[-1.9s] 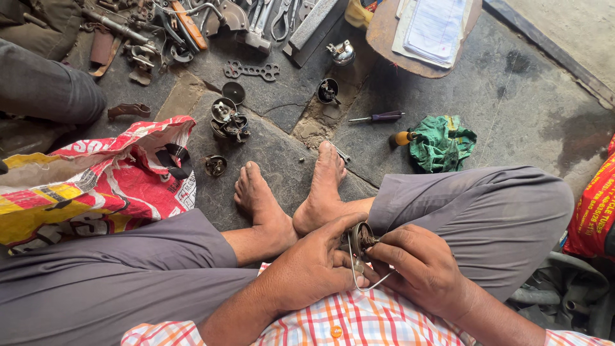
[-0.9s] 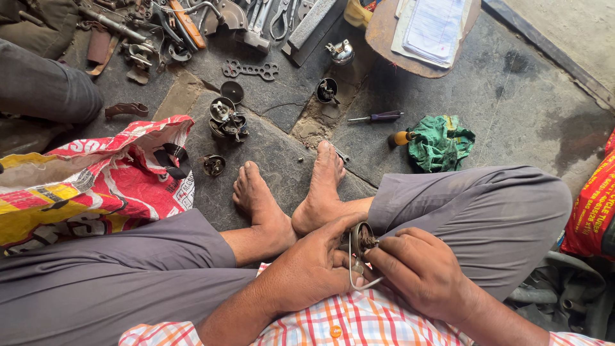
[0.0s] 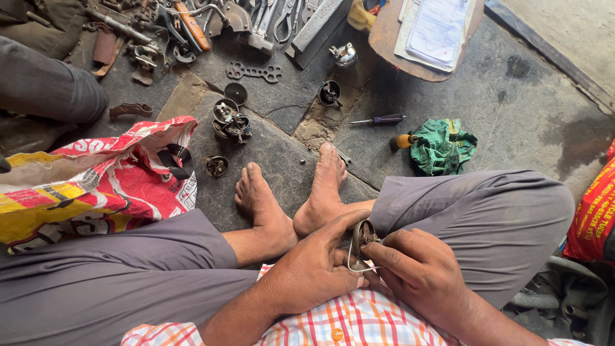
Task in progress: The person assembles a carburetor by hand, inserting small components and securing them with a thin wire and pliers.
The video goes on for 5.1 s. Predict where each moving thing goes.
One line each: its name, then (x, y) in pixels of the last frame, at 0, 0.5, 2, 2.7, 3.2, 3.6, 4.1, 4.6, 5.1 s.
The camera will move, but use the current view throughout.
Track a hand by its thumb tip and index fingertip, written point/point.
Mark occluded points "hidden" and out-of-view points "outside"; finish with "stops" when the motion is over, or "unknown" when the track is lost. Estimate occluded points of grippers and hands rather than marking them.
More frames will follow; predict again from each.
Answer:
round metal bell-like housing with gears: (365, 236) (362, 235) (348, 237) (344, 241) (351, 244) (349, 246) (354, 244) (358, 246) (360, 245)
thin bent metal wire: (357, 270) (359, 267) (388, 213) (416, 217) (412, 220) (400, 207) (393, 185) stops
left hand: (359, 282)/(368, 213) (358, 282)/(368, 209) (341, 256)/(348, 205) (336, 261)/(341, 206) (345, 261)/(349, 198) (342, 259)/(345, 204) (348, 268)/(358, 208) (351, 269)/(360, 208) (350, 270)/(362, 213)
right hand: (375, 264)/(367, 246) (377, 257)/(367, 245) (410, 226)/(391, 225) (397, 228)/(396, 217) (382, 237)/(374, 234) (373, 235)/(367, 226) (372, 210)/(368, 208) (376, 211)/(373, 208) (382, 197)/(380, 195)

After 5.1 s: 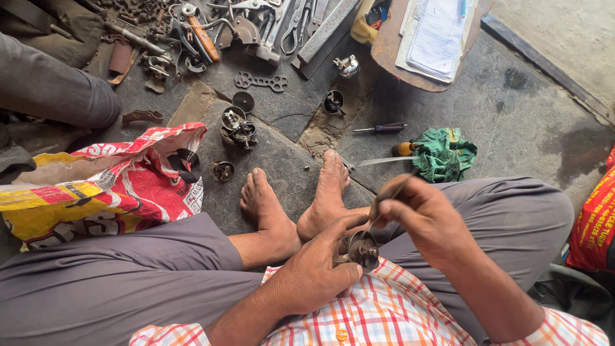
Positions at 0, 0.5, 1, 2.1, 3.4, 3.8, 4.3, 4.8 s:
round metal bell-like housing with gears: (363, 250) (357, 235) (356, 234) (358, 236) (352, 211) stops
thin bent metal wire: (396, 190) (415, 272) (415, 272) (414, 289) (439, 227) (429, 233) (439, 229) (433, 226)
left hand: (354, 275)/(366, 218) (357, 260)/(365, 219) (359, 261)/(362, 218) (366, 261)/(362, 217) (359, 257)/(345, 192) (358, 257)/(345, 190) (360, 256)/(346, 191) (364, 259)/(348, 191)
right hand: (385, 204)/(383, 201) (387, 251)/(387, 244) (387, 252)/(387, 243) (382, 252)/(382, 244) (393, 226)/(395, 212) (392, 228)/(391, 220) (393, 226)/(392, 214) (392, 224)/(392, 213)

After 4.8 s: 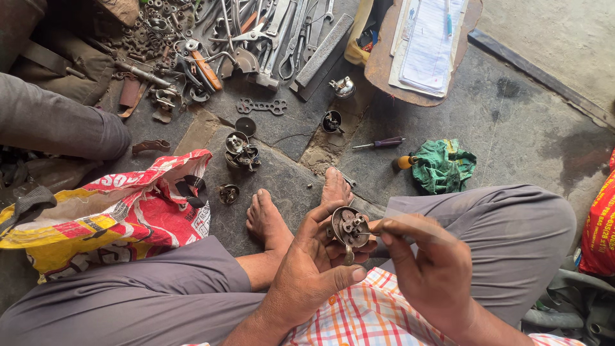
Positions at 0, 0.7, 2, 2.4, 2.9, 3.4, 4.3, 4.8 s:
thin bent metal wire: (428, 235) (420, 204) (393, 208) (383, 214) (374, 227) (376, 217) (381, 214) (372, 236)
left hand: (361, 272)/(344, 205) (350, 256)/(352, 228) (335, 245)/(338, 206) (337, 251)/(341, 213) (350, 267)/(344, 213) (355, 275)/(341, 212) stops
right hand: (387, 236)/(387, 225) (397, 217)/(393, 210) (364, 231)/(360, 226) (361, 245)/(360, 238) (359, 248)/(361, 237) (359, 247)/(358, 241) (360, 243)/(353, 238) (361, 249)/(360, 237)

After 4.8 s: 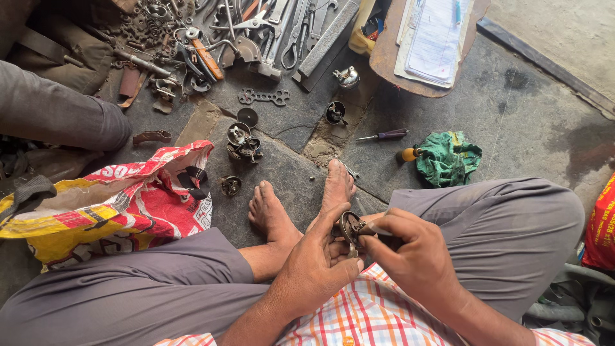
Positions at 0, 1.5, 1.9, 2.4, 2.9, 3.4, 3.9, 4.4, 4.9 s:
round metal bell-like housing with gears: (352, 228) (356, 229) (360, 230) (360, 229) (365, 230) (358, 230) (357, 233) (363, 235) (369, 239)
thin bent metal wire: (377, 229) (382, 239) (392, 224) (391, 210) (392, 208) (389, 213) (364, 249) (373, 265) (372, 282)
left hand: (358, 266)/(347, 207) (359, 266)/(346, 198) (360, 272)/(355, 199) (361, 268)/(355, 199) (362, 270)/(355, 207) (366, 269)/(348, 206) (362, 269)/(355, 214) (369, 280)/(359, 217) (370, 287)/(368, 218)
right hand: (365, 241)/(364, 229) (370, 241)/(369, 228) (371, 247)/(366, 241) (368, 243)/(359, 234) (371, 240)/(363, 236) (367, 239)/(358, 235) (373, 250)/(371, 236) (378, 256)/(378, 242) (380, 262)/(378, 246)

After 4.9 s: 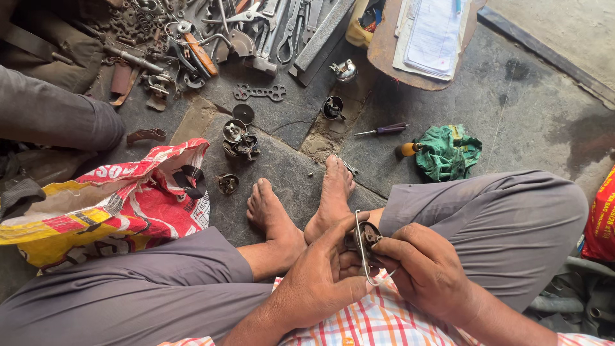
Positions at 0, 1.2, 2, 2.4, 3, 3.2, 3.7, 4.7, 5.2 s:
thin bent metal wire: (371, 281) (391, 278) (376, 270) (451, 223) (474, 230) (469, 239) (460, 240) (457, 247) (457, 263)
left hand: (368, 286)/(367, 216) (365, 292)/(363, 215) (365, 287)/(357, 212) (359, 280)/(359, 212) (341, 270)/(368, 219) (333, 267)/(367, 213) (335, 269)/(372, 219) (353, 279)/(361, 214) (360, 281)/(362, 214)
right hand: (379, 261)/(377, 244) (380, 260)/(383, 245) (379, 261)/(379, 244) (466, 210)/(416, 217) (428, 245)/(414, 239) (424, 243)/(410, 240) (416, 245)/(403, 237) (415, 250)/(403, 236) (409, 255)/(402, 241)

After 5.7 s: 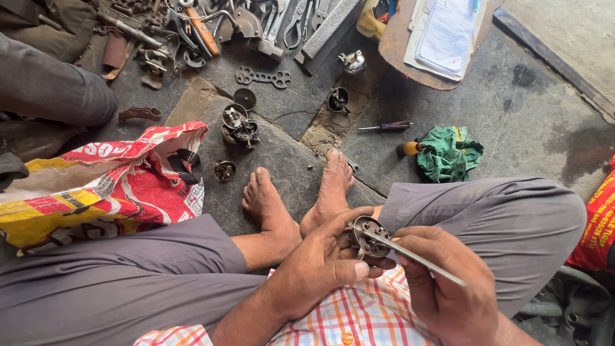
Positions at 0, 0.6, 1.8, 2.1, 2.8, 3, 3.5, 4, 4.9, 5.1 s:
round metal bell-like housing with gears: (371, 236) (336, 228) (318, 219) (321, 218) (330, 207) (311, 200) (205, 232) (120, 317) (153, 284) (152, 277)
thin bent metal wire: (432, 267) (382, 203) (383, 217) (391, 218) (396, 222) (375, 198) (263, 168) (179, 225) (228, 205) (226, 205)
left hand: (362, 266)/(375, 214) (327, 230)/(338, 210) (307, 209)/(320, 206) (310, 208)/(323, 204) (315, 198)/(326, 189) (299, 194)/(303, 182) (181, 238)/(183, 219) (81, 345)/(92, 303) (170, 289)/(164, 263) (167, 280)/(171, 263)
right hand: (402, 251)/(400, 241) (362, 219)/(358, 219) (354, 219)/(345, 214) (356, 221)/(347, 216) (366, 216)/(356, 204) (345, 203)/(337, 193) (245, 190)/(232, 186) (162, 255)/(149, 257) (206, 242)/(205, 233) (201, 242)/(199, 232)

